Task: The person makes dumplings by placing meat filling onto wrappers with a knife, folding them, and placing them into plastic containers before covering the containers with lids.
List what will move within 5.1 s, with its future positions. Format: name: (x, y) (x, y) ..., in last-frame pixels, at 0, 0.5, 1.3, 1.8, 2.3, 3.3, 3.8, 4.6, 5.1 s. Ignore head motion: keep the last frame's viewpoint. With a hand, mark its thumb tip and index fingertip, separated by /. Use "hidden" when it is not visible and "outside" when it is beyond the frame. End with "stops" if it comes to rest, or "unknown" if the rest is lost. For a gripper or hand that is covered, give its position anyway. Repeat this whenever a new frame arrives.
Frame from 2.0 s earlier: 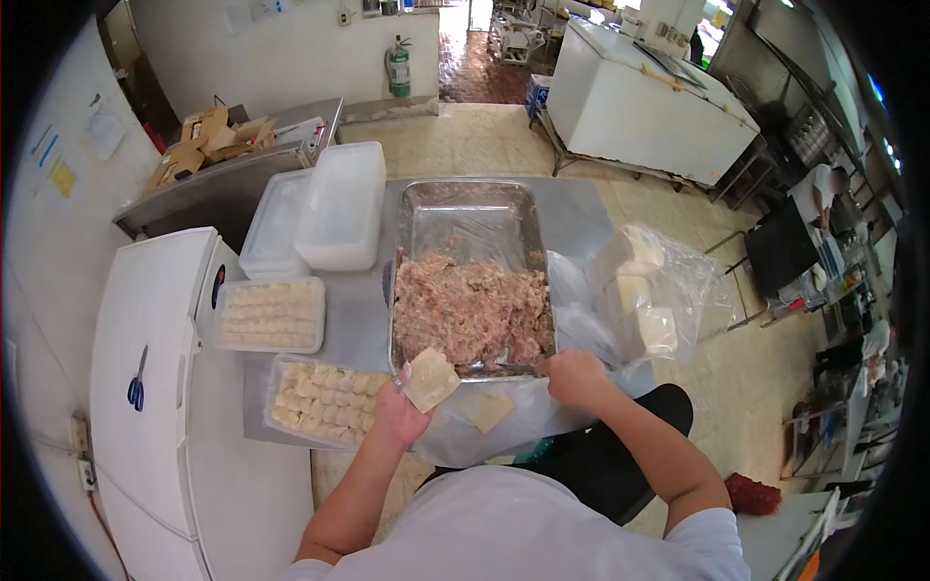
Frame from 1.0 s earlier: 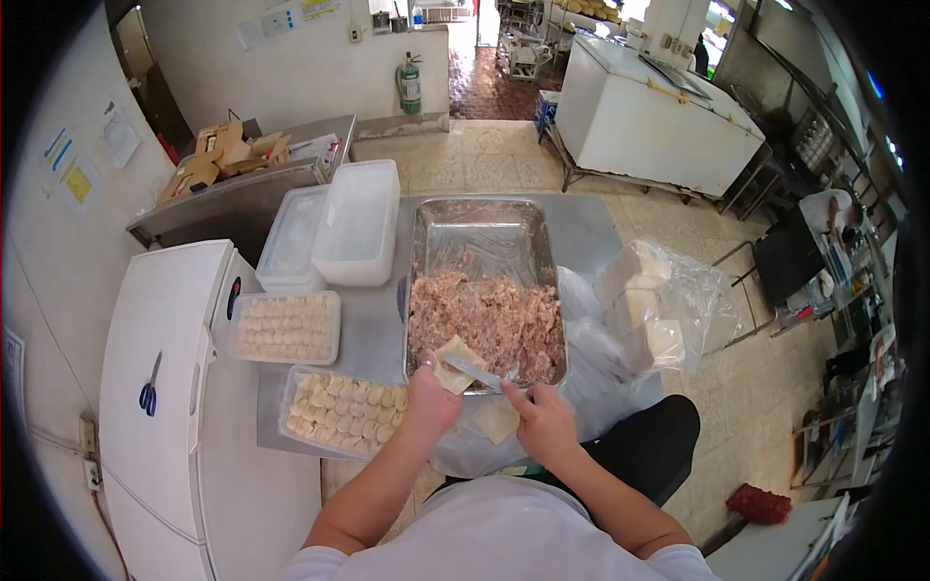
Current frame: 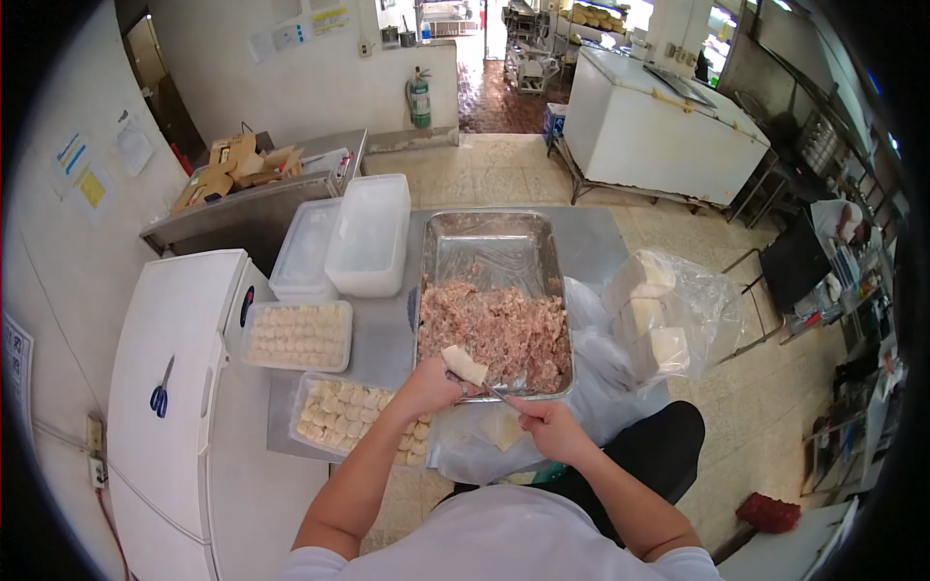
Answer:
metal table knife: (497, 394) (543, 388) (509, 374) (509, 380) (512, 381) (538, 389) (568, 378) (550, 394) (515, 389)
square dumpling wrapper: (464, 366) (479, 389) (363, 391) (329, 385) (333, 387) hidden hidden hidden hidden
square dumpling wrapper: (501, 427) (501, 427) (501, 427) (501, 427) (501, 427) (521, 431) (506, 423) (471, 401) (481, 364)
left hand: (476, 389)/(470, 377) (495, 403)/(485, 389) (368, 380)/(373, 393) (340, 390)/(324, 395) (340, 385)/(328, 395) (518, 430)/(516, 428) (488, 409)/(497, 406) (455, 388)/(473, 382) (458, 351)/(481, 345)
right hand: (520, 417)/(506, 397) (545, 421)/(544, 406) (505, 418)/(504, 421) (504, 420)/(503, 420) (510, 422)/(508, 421) (539, 424)/(536, 429) (600, 395)/(593, 387) (577, 400)/(568, 397) (550, 426)/(535, 402)

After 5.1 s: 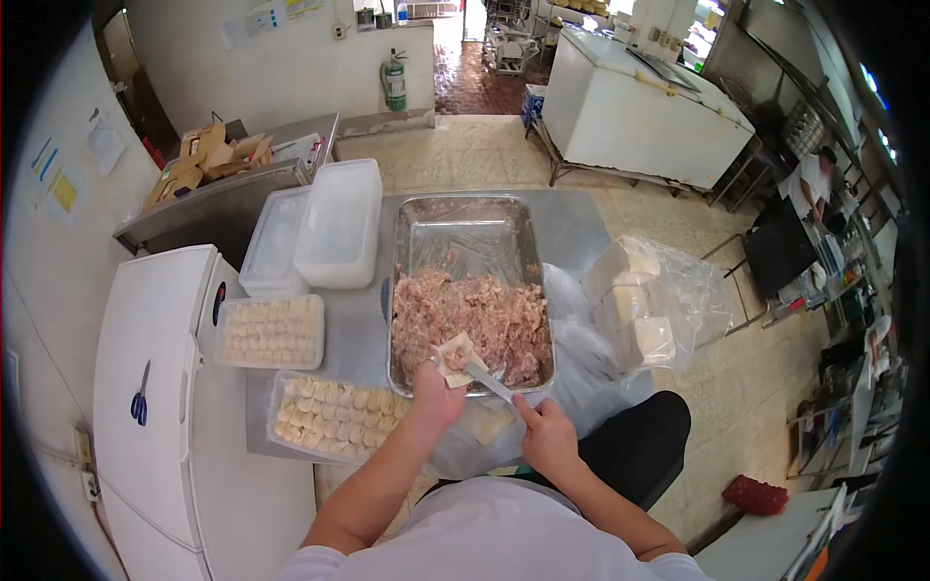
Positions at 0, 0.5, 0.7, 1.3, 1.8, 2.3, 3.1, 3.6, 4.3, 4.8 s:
metal table knife: (494, 385) (488, 382) (479, 381) (472, 392) (487, 389) (481, 388) (481, 388) (499, 381) (525, 382) (507, 395)
square dumpling wrapper: (458, 359) (441, 356) (451, 357) (440, 371) (467, 403) (463, 432) (284, 391) hidden hidden hidden
left hand: (433, 346)/(458, 338) (419, 343)/(441, 335) (427, 342)/(452, 337) (455, 395)/(454, 378) (492, 421)/(483, 409) (486, 436)/(477, 433) (297, 396)/(288, 401) (285, 384)/(280, 386) (494, 427)/(490, 420) (494, 426)/(490, 417)
right hand: (532, 422)/(516, 399) (530, 419)/(511, 395) (516, 414)/(496, 391) (508, 421)/(489, 404) (498, 424)/(496, 418) (488, 417)/(486, 417) (493, 423)/(492, 430) (508, 416)/(510, 428) (532, 421)/(531, 430) (516, 420)/(519, 428)

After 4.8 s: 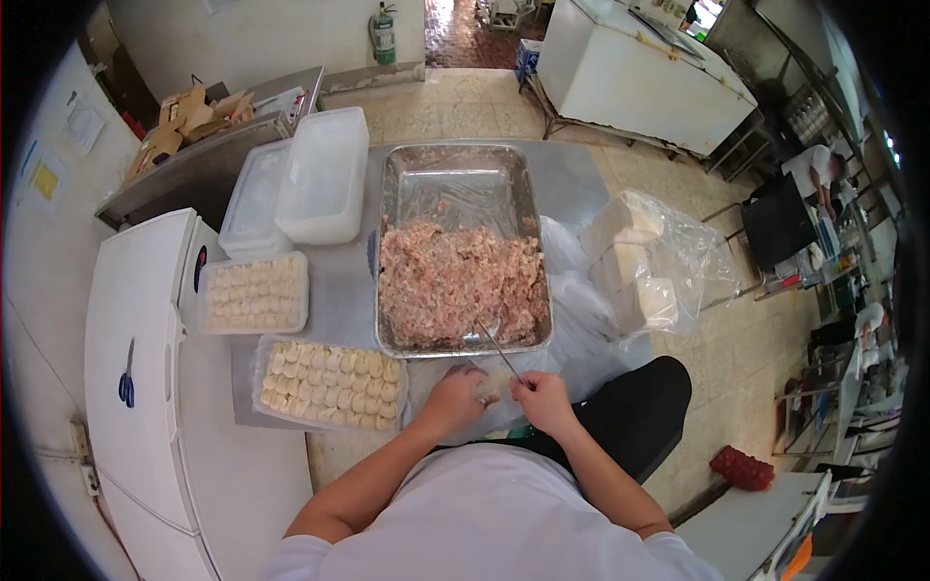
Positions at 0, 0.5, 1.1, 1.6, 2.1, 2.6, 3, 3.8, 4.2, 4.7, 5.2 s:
metal table knife: (503, 356) (508, 361) (529, 338) (527, 338) (487, 343) (467, 338) (459, 342) (501, 349) (490, 341) (493, 324) (486, 338)
square dumpling wrapper: (494, 386) (498, 391) (443, 363) (436, 369) (434, 346) (438, 324) (439, 317) (432, 349) (462, 380) (387, 365) (273, 336)
left hand: (489, 389)/(485, 379) (485, 386)/(486, 384) (430, 359)/(443, 348) (412, 355)/(433, 345) (407, 331)/(437, 324) (405, 308)/(429, 302) (406, 304)/(430, 299) (456, 365)/(446, 355) (486, 395)/(472, 380) (405, 368)/(404, 375) (280, 340)/(270, 344)
right hand: (512, 382)/(515, 391) (514, 392)/(515, 395) (564, 359)/(559, 343) (561, 350)/(559, 350) (521, 369)/(502, 351) (515, 376)/(493, 350) (509, 378)/(486, 355) (545, 371)/(531, 352) (484, 380)/(482, 374) (493, 372)/(491, 372) (493, 377)/(491, 380)

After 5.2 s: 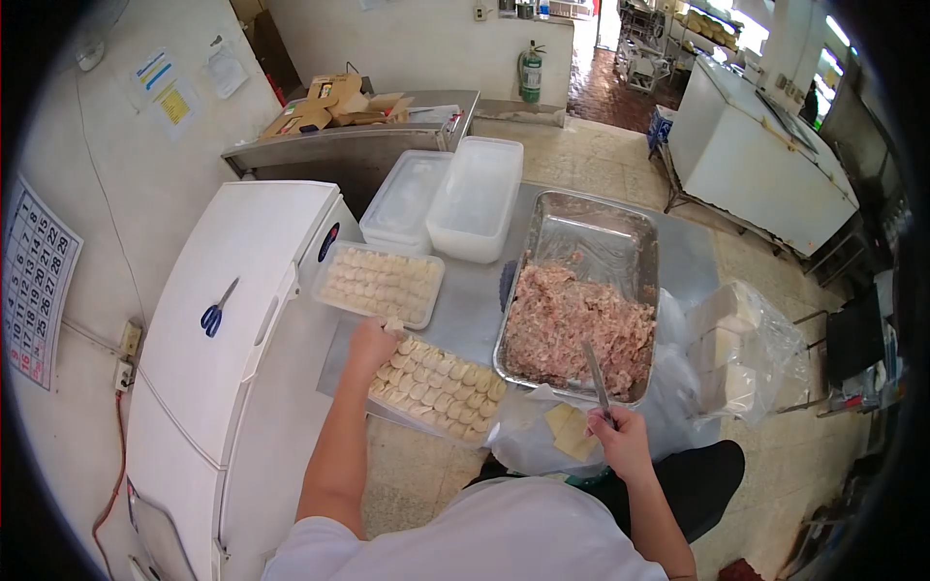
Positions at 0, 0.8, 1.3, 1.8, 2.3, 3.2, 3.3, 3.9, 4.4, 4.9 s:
metal table knife: (597, 382) (600, 384) (615, 383) (635, 399) (638, 387) (631, 393) (630, 391) (612, 394) (613, 388) (606, 381)
square dumpling wrapper: (570, 430) (570, 430) (570, 430) (588, 438) (564, 406) (538, 391) (536, 387) (519, 359) (552, 360) (563, 357)
left hand: (402, 331)/(388, 332) (398, 336)/(385, 343) (528, 395)/(527, 387) (584, 438)/(587, 436) (556, 393)/(569, 390) (537, 377)/(541, 373) (537, 378)/(539, 368) (522, 348)/(525, 345) (537, 348)/(554, 344) (543, 340)/(568, 335)
right hand: (593, 418)/(589, 420) (597, 419)/(591, 425) (610, 416)/(606, 423) (626, 430)/(621, 433) (660, 409)/(658, 403) (657, 406)/(657, 409) (655, 405)/(656, 408) (629, 407)/(622, 407) (617, 412)/(615, 391) (613, 410)/(612, 387)

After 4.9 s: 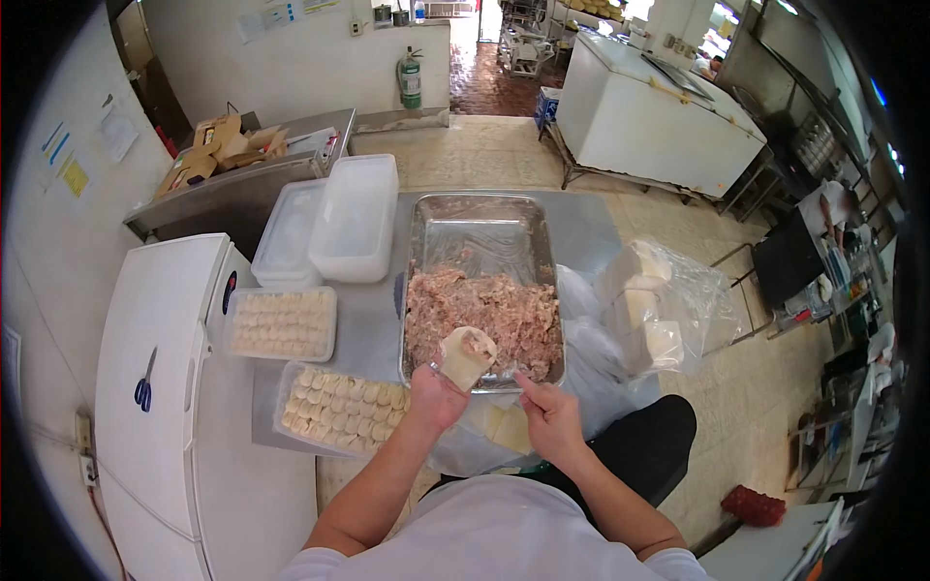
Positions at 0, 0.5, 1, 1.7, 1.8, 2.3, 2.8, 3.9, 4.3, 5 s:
metal table knife: (509, 373) (498, 373) (483, 382) (514, 400) (529, 397) (478, 383) (480, 372) (473, 378) (538, 355) (565, 372)
square dumpling wrapper: (466, 357) (452, 352) (454, 352) (454, 394) (452, 394) (472, 416) (359, 389) (280, 378) hidden hidden
square dumpling wrapper: (506, 426) (506, 426) (506, 426) (506, 426) (506, 426) (506, 426) (506, 426) (506, 426) (506, 426) (527, 423)
left hand: (437, 346)/(462, 335) (428, 345)/(448, 332) (429, 342)/(453, 343) (473, 416)/(466, 398) (474, 414)/(467, 397) (498, 430)/(489, 409) (372, 377)/(378, 389) (288, 379)/(280, 383) (454, 411)/(451, 410) (519, 425)/(520, 421)
right hand: (524, 400)/(516, 378) (538, 412)/(521, 386) (507, 411)/(495, 392) (566, 418)/(545, 401) (560, 415)/(550, 393) (487, 411)/(488, 410) (481, 409)/(482, 416) (485, 411)/(485, 422) (539, 394)/(535, 397) (563, 405)/(562, 419)

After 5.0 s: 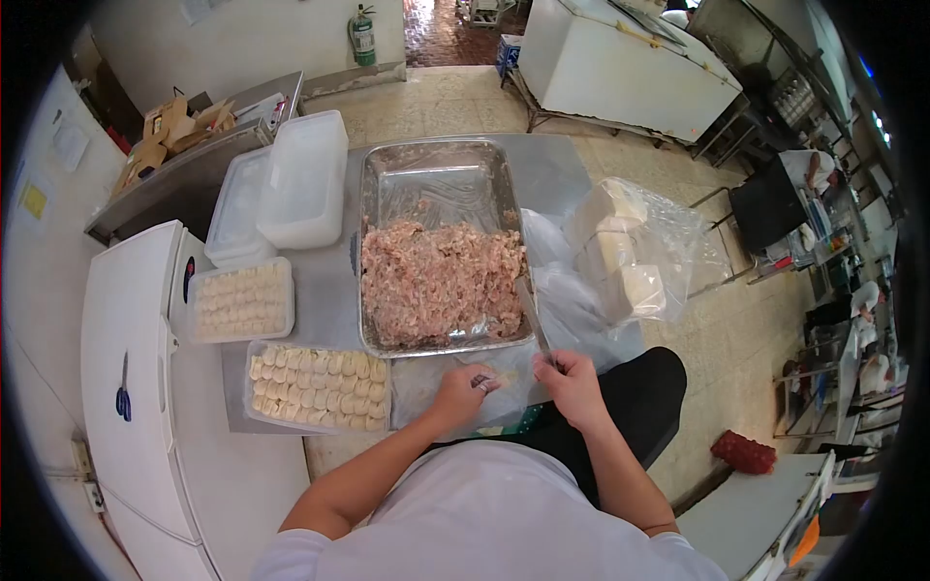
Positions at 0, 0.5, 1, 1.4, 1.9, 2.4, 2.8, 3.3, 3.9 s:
metal table knife: (536, 325) (494, 338) (515, 327) (516, 330) (467, 331) (433, 346) (405, 326) (403, 322) (431, 336)
square dumpling wrapper: (501, 382) (474, 383) (395, 349) (393, 350) (365, 348) (340, 344) (387, 325) (387, 317) (383, 314)
left hand: (493, 385)/(494, 380) (452, 376)/(461, 372) (374, 339)/(389, 331) (370, 340)/(383, 330) (333, 336)/(356, 323) (305, 335)/(331, 320) (348, 316)/(376, 299) (347, 306)/(371, 291) (342, 303)/(368, 291)
right hand: (537, 362)/(537, 377) (491, 385)/(491, 388) (542, 340)/(536, 333) (547, 339)/(549, 340) (496, 348)/(495, 347) (470, 348)/(464, 345) (443, 360)/(424, 337) (461, 358)/(435, 330) (475, 370)/(455, 348)

